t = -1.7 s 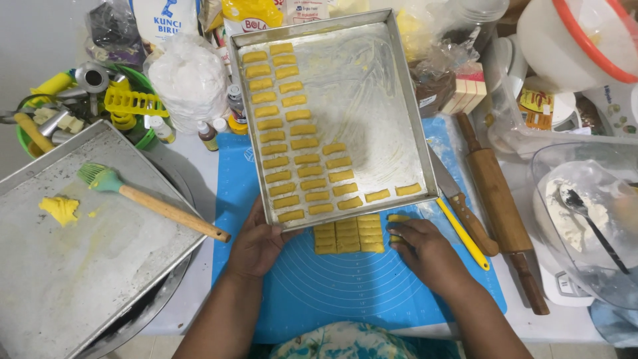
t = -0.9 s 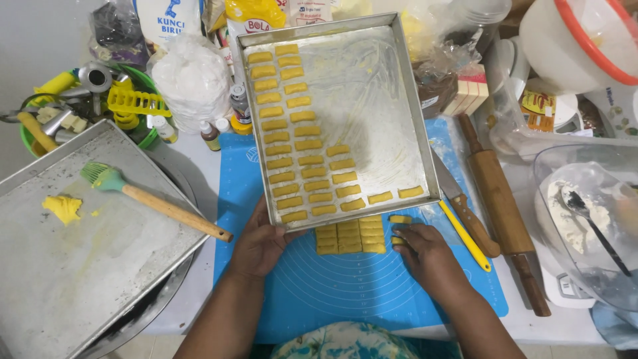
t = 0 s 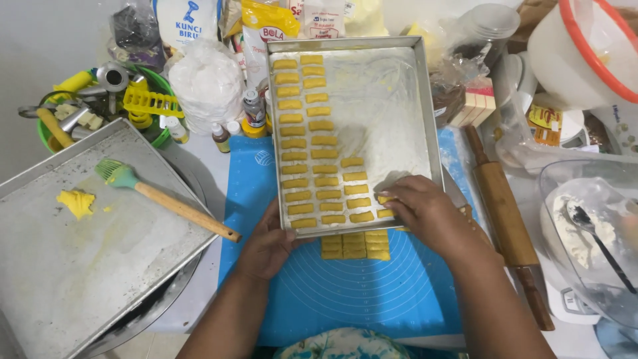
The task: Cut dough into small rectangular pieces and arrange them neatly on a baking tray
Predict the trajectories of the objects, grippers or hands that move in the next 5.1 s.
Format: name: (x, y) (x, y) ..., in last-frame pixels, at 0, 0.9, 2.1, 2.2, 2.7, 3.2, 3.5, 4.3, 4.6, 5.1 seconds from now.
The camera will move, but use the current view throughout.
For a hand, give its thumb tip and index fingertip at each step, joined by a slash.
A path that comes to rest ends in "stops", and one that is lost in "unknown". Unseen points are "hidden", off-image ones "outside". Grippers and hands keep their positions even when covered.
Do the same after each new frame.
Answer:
deep metal baking tray with dough pieces: (356, 135) (354, 135) (346, 128) (344, 128) (344, 128) (348, 130) stops
right hand: (383, 204)/(382, 193) (388, 203)/(383, 192) (480, 194)/(483, 191) (452, 210)/(454, 206) (394, 232)/(395, 220) (395, 231)/(396, 222) (401, 225)/(402, 221) (407, 241)/(407, 227) (421, 242)/(419, 230) (412, 240)/(410, 226)

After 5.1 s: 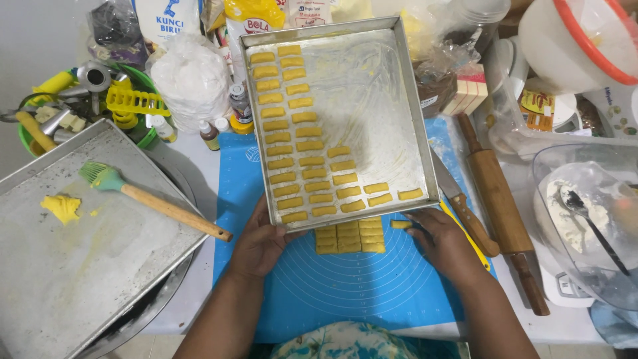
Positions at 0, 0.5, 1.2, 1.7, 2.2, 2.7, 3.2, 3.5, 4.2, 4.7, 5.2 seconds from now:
deep metal baking tray with dough pieces: (338, 123) (338, 124) (341, 127) (341, 127) (342, 127) (333, 116) (333, 114) (335, 110) (357, 85) (355, 89) (355, 96)
small rectangular dough piece: (402, 224) (411, 206) (432, 166) (356, 181) (356, 182) (388, 136) stops
left hand: (286, 232)/(284, 180) (289, 231)/(285, 180) (285, 229)/(285, 182) (287, 232)/(285, 181) (288, 231)/(286, 181) (279, 229)/(280, 180) (280, 227)/(280, 179) (278, 223)/(280, 176) (287, 213)/(286, 160) (300, 206)/(295, 157) (297, 210)/(295, 162)
right hand: (405, 230)/(402, 217) (398, 237)/(385, 224) (438, 173)/(438, 155) (371, 184)/(364, 178) (385, 180)/(368, 170) (465, 162)/(467, 152) (379, 191)/(374, 181) (396, 192)/(398, 192) (384, 181)/(387, 173) (397, 178)/(396, 173) (395, 181)/(393, 174)

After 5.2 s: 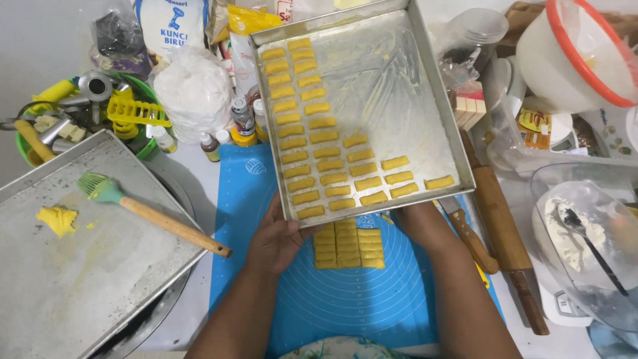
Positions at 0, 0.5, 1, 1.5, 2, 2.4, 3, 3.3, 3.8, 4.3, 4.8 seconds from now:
deep metal baking tray with dough pieces: (359, 112) (357, 113) (354, 112) (365, 120) (368, 124) (357, 116) (346, 111) (346, 113) (347, 113) (351, 111) (356, 113)
small rectangular dough piece: hidden hidden hidden (410, 153) (390, 163) (389, 151) stops
knife with wooden handle: (457, 216) (457, 216) (457, 216) (457, 216) (457, 216) (457, 216) (457, 216) (461, 224) (460, 224) (449, 267) (409, 277)
right hand: (397, 195)/(394, 188) (400, 188)/(399, 178) (440, 169)/(443, 157) (410, 156)/(413, 138) (399, 167)/(384, 139) (454, 153)/(447, 139) (448, 213)/(449, 206) (460, 233)/(459, 220) (459, 228)/(467, 210) (438, 275)/(438, 246) (400, 303)/(407, 255)

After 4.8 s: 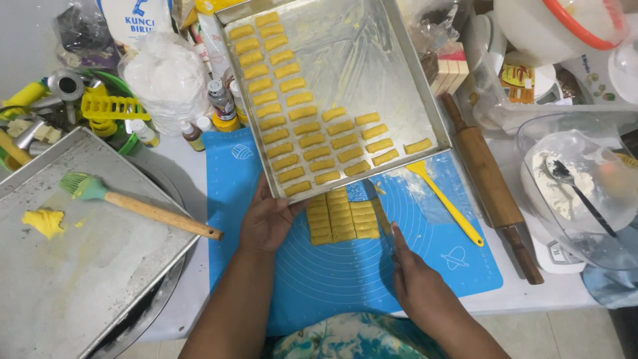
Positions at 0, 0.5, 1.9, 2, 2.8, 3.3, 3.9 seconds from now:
knife with wooden handle: (390, 237) (388, 237) (387, 238) (387, 238) (386, 238) (395, 229) (405, 208)
right hand: (393, 270)/(396, 224) (390, 272)/(395, 226) (388, 272)/(394, 226) (388, 272)/(395, 225) (389, 275)/(392, 226) (394, 260)/(398, 214) (395, 216)/(396, 187)

